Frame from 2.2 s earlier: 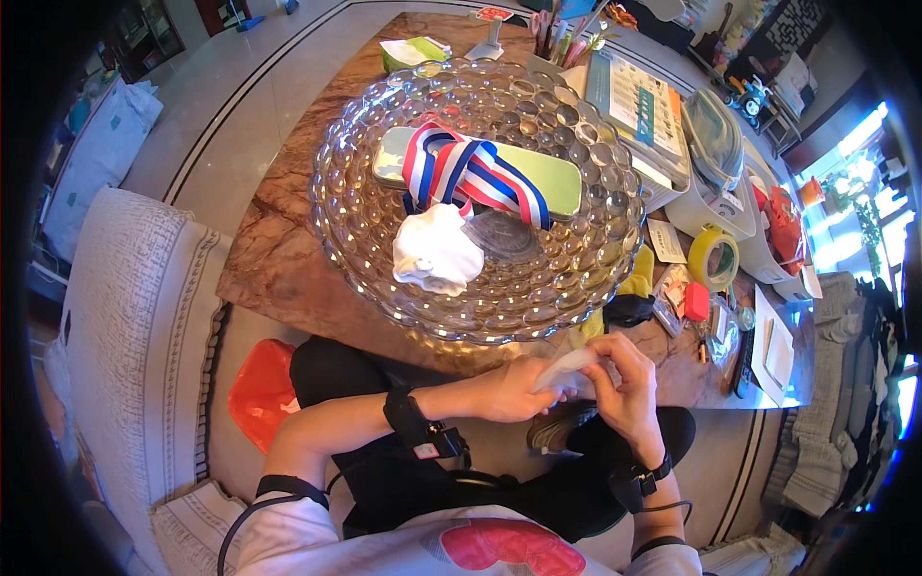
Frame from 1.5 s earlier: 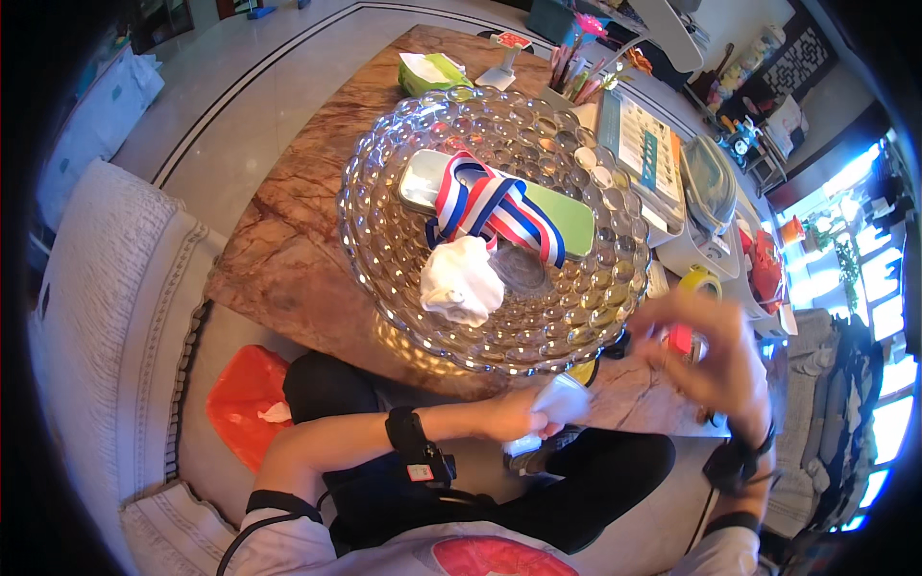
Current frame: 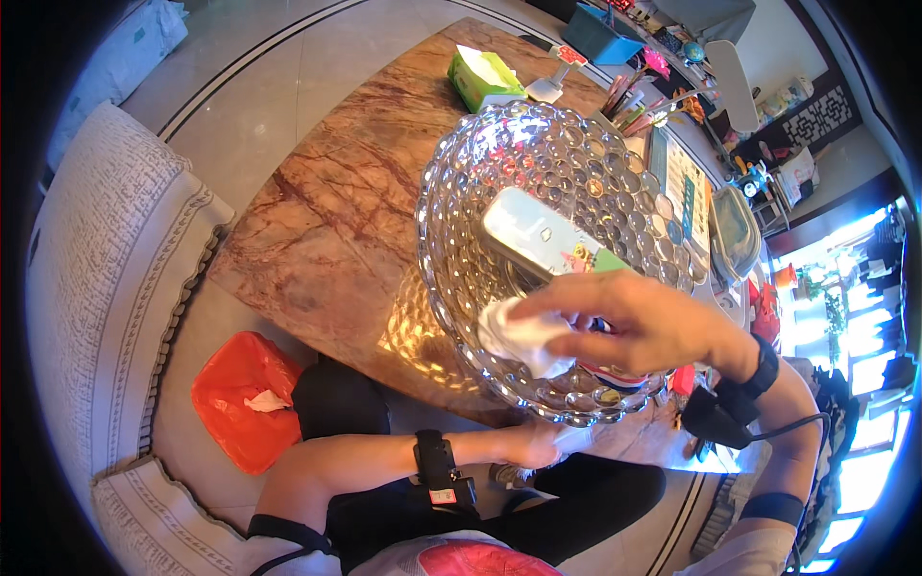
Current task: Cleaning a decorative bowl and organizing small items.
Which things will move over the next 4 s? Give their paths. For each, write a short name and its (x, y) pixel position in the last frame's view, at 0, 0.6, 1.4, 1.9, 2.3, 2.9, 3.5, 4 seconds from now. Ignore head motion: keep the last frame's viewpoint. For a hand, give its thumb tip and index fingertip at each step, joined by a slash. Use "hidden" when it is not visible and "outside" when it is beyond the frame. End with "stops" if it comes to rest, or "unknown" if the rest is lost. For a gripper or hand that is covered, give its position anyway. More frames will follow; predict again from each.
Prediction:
green metal pencil tin: (562, 248) (572, 223) (590, 208) (587, 267) stops
crumpled white wad: (524, 336) (545, 293) stops
small gold binder clip: hidden hidden hidden (639, 449) (591, 446) (591, 447) (610, 450) (615, 446)
left hand: (550, 456)/(588, 435) (549, 455)/(579, 440) (552, 456)/(574, 450) (579, 448)/(593, 441) (585, 452)/(596, 425) (584, 449)/(590, 436) (589, 433)/(591, 428) (592, 438)/(597, 435)
right hand: (569, 320)/(545, 297) (598, 289)/(598, 295) (585, 261)/(576, 252) (656, 441)/(653, 435) (595, 456)/(604, 450) (596, 462)/(603, 441) (616, 457)/(625, 440) (618, 454)/(631, 451)

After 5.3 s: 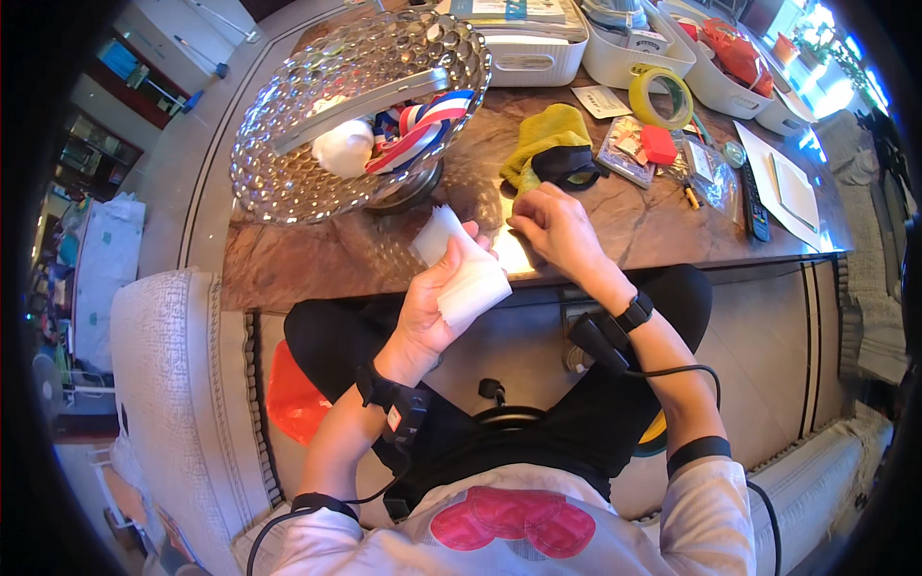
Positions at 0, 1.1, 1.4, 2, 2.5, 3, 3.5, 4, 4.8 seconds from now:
stack of translucent white sleeves: (464, 271) (477, 242) (477, 249) (494, 248) (499, 245) (492, 249) (489, 246) (491, 248) (480, 241)
left hand: (447, 237)/(470, 225) (494, 259)/(477, 216) (490, 259)/(482, 226) (489, 258)/(484, 231) (487, 260)/(481, 225) (490, 265)/(485, 223) (456, 245)/(478, 225) (459, 236)/(482, 233) (453, 221)/(453, 213)
right hand: (516, 218)/(521, 206) (501, 251)/(492, 217) (503, 249)/(494, 226) (497, 256)/(505, 228) (507, 251)/(513, 233) (515, 256)/(491, 237) (523, 255)/(495, 241) (523, 257)/(494, 246) (519, 260)/(499, 238)

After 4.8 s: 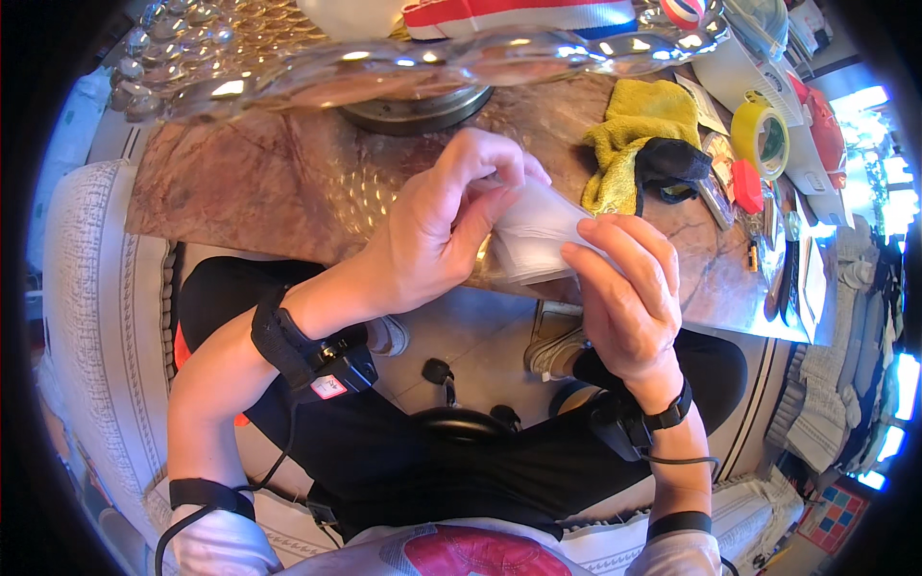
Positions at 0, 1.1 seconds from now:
left hand: (513, 186)/(518, 172) (520, 227)/(514, 216)
right hand: (584, 279)/(580, 243) (595, 245)/(586, 231)

